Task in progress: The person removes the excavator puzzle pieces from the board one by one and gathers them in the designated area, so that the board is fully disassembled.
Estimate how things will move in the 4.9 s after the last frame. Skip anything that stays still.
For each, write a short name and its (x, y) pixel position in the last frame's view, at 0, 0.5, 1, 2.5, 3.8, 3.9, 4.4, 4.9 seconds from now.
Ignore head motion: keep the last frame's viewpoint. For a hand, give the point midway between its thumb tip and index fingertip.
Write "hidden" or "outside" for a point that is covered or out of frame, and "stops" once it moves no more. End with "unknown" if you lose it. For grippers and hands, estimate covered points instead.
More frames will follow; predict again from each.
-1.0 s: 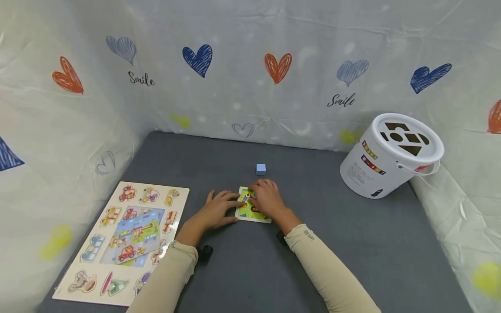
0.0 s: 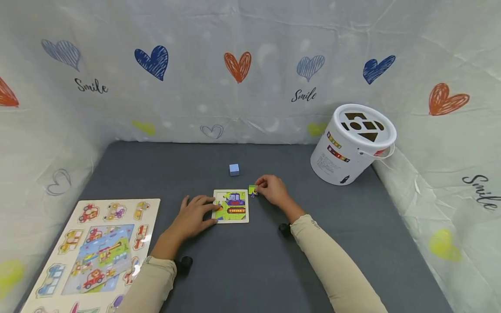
puzzle piece with excavator boom and window: (231, 197) (231, 197) (231, 197) (230, 195) (261, 187) (267, 189) (266, 194) (265, 194)
right hand: (254, 186) (255, 190) (255, 190) (224, 197) (259, 183) (264, 185) (263, 189) (263, 189)

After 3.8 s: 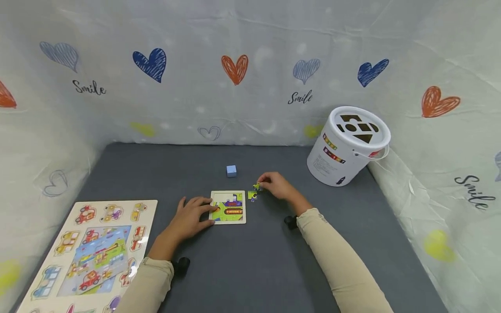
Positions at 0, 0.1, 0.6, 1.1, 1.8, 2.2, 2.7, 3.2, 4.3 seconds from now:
puzzle piece with excavator boom and window: (258, 188) (264, 190) (262, 195) stops
green corner puzzle piece with purple cab: (237, 197) (237, 197) (237, 197) (237, 197) (237, 197) (237, 197) (237, 197) (237, 197) (276, 188)
right hand: (256, 185) (261, 186) (260, 190) (260, 190) (260, 192) (258, 187) (230, 200) (231, 202) (274, 185)

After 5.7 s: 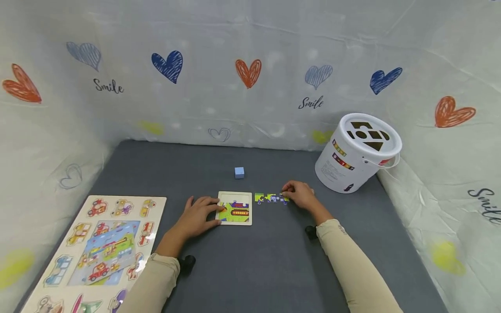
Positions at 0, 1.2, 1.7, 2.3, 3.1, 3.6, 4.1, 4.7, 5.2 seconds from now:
green edge puzzle piece with excavator bucket: (225, 207) (226, 207) (227, 206) (240, 199) (260, 209) stops
right hand: (281, 192) (225, 206) (226, 205) (241, 196) (258, 205) (259, 205) (244, 203) (233, 204) (234, 203)

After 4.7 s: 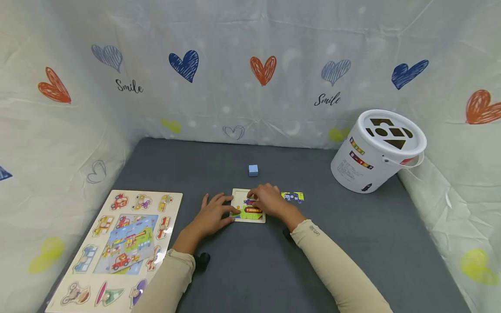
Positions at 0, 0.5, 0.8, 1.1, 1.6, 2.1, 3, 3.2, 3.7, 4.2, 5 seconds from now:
purple and red center puzzle piece: (249, 205) (250, 203) (251, 203) (255, 201) (282, 201) (287, 206) (283, 208) hidden hidden hidden (287, 209)
edge puzzle piece with purple body and red track: (258, 209) (258, 209) (258, 209) (258, 209) (258, 209) (258, 209) (258, 209) (258, 209) (258, 205) (260, 205) (298, 207)
right hand: (247, 201) (248, 200) (248, 199) (252, 197) (283, 197) (286, 201) (272, 201) (260, 204) (257, 207) (258, 208) (298, 207)

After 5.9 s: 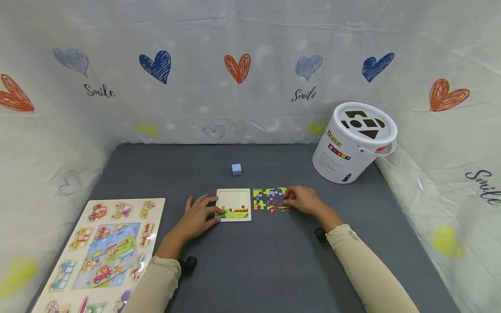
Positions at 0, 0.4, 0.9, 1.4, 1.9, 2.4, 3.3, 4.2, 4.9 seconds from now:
green and blue corner puzzle piece: (223, 215) (223, 215) (223, 213) (224, 212) (241, 209) (259, 217) stops
lime green edge puzzle piece: (233, 215) (233, 215) (233, 215) (233, 215) (233, 215) (233, 215) (233, 215) (232, 214) (262, 207)
right hand: (281, 201) (235, 206) (223, 211) (223, 209) (239, 204) (257, 210) (237, 207) (233, 211) (262, 204)

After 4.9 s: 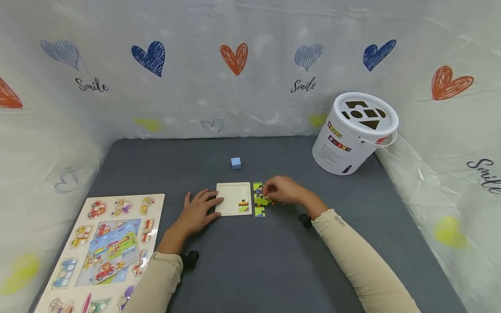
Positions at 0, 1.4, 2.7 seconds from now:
lime green edge puzzle piece: (262, 201) (272, 213) (272, 213)
green corner puzzle piece with track edge: (243, 207) (244, 207) (284, 208)
right hand: (263, 198) (246, 202) (282, 202)

